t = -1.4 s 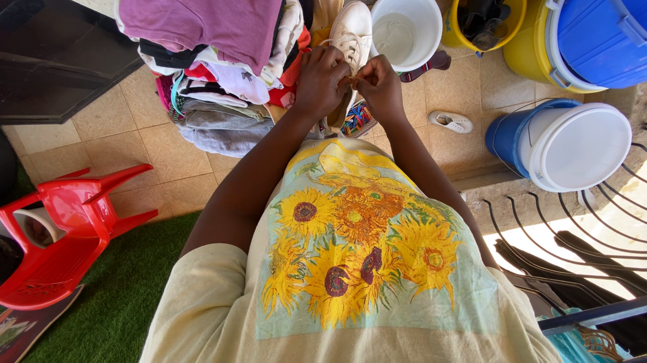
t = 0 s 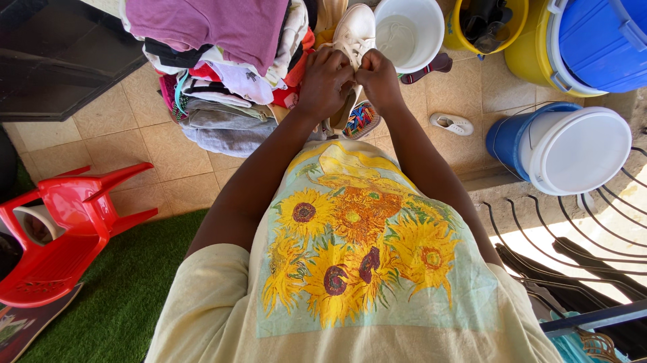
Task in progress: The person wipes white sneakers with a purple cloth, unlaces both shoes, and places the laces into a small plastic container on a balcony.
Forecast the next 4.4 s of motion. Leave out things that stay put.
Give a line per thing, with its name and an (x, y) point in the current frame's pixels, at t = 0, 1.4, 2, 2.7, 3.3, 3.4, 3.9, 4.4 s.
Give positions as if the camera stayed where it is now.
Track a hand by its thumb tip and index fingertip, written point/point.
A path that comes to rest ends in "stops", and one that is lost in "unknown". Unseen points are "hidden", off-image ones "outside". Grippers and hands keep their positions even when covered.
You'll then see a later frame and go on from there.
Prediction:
white sneaker: (349, 56) (345, 61) (342, 53) (346, 67) (349, 72) (344, 65) (386, 4) outside
white shoelace: (356, 50) (360, 41) (347, 47) (349, 65) (353, 52) (362, 53) (374, 6) (388, 14)
left hand: (350, 83)/(348, 79) (336, 64)/(333, 63) (341, 72)/(347, 42) (321, 60)/(330, 51) (348, 35)/(364, 30) (355, 47)/(382, 38) (360, 47)/(369, 44) (325, 17)/outside
right hand: (359, 76)/(367, 74) (493, 19)/(473, 18) (355, 74)/(356, 63) (380, 68)/(384, 63) (353, 100)/(363, 76) (351, 92)/(364, 72) (374, 51)/(414, 23) (364, 59)/(419, 14)

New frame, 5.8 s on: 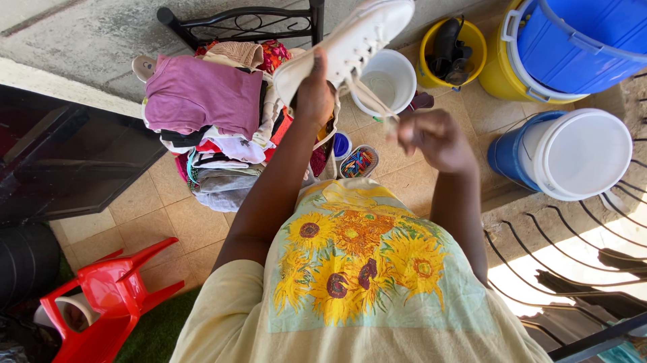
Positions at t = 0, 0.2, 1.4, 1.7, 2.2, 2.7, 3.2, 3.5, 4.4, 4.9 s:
white sneaker: (342, 48) (309, 46) (347, 52) (366, 66) (348, 39) (350, 39) (334, 37) (313, 22) (383, 75) (334, 44)
white shoelace: (366, 93) (353, 84) (367, 71) (389, 80) (389, 87) (370, 79) (377, 85) (393, 77) (392, 116) (380, 86)
left hand: (312, 57)/(332, 50) (286, 55)/(304, 44) (323, 63)/(328, 65) (338, 77)/(364, 80) (317, 42)/(342, 36) (317, 48)/(339, 42) (339, 49)/(344, 58) (314, 28)/(323, 42) (375, 75)/(384, 85) (322, 36)/(337, 46)
right hand: (423, 137)/(413, 151) (417, 139)/(416, 141) (381, 96)/(377, 76) (371, 89)/(376, 85) (412, 149)/(415, 142) (408, 117)/(407, 88) (378, 125)/(386, 123) (448, 109)/(444, 118) (401, 96)/(408, 105) (402, 149)/(404, 142)

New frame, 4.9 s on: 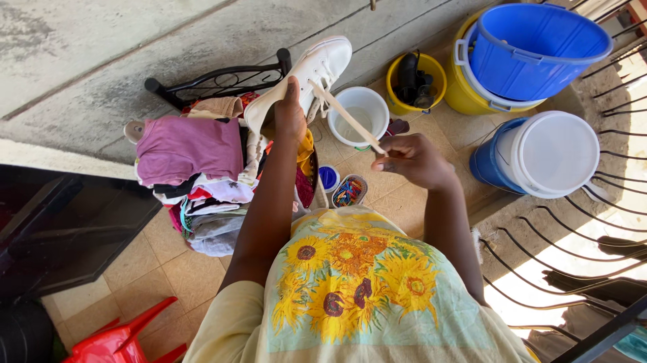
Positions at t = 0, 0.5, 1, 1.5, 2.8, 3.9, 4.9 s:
white sneaker: (301, 84) (311, 83) (312, 80) (260, 60) (353, 105) (371, 109) (371, 116)
white shoelace: (344, 114) (334, 96) (358, 109) (355, 86) (376, 119) (408, 132) (417, 157)
left hand: (289, 79)/(304, 85) (297, 82)/(310, 89) (329, 87)/(323, 88) (282, 55)/(293, 91) (352, 113)/(360, 107) (365, 117)/(372, 115) (379, 120)/(370, 141)
right hand: (374, 166)/(375, 160) (379, 142)/(380, 119) (365, 121)/(365, 122) (420, 135)/(419, 143) (377, 111)/(377, 109) (421, 134)/(426, 120) (463, 160)/(473, 160)

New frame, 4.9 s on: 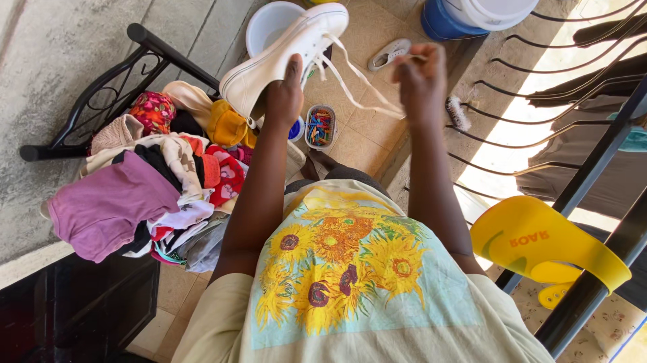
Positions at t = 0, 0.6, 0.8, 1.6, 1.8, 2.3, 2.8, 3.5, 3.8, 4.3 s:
white sneaker: (283, 58) (288, 58) (239, 57) (391, 48) (392, 21) (340, 47) (378, 37) outside stops
white shoelace: (354, 81) (344, 68) (343, 69) (461, 59) (462, 35) outside (490, 2) outside (352, 5) outside
left hand: (294, 58)/(302, 82) (270, 64)/(277, 57) (247, 57)/(252, 56) (415, 44)/(409, 49) (412, 17)/(402, 22) (347, 29)/(340, 48) (372, 25)/(370, 36) outside/(395, 3) (344, 11)/(341, 19) outside
right hand: (404, 60)/(415, 54) (374, 71)/(371, 87) (412, 71)/(409, 89) (480, 41)/(483, 37) (460, 39)/(457, 45) outside outside/(448, 1) (399, 13)/(399, 0) outside outside

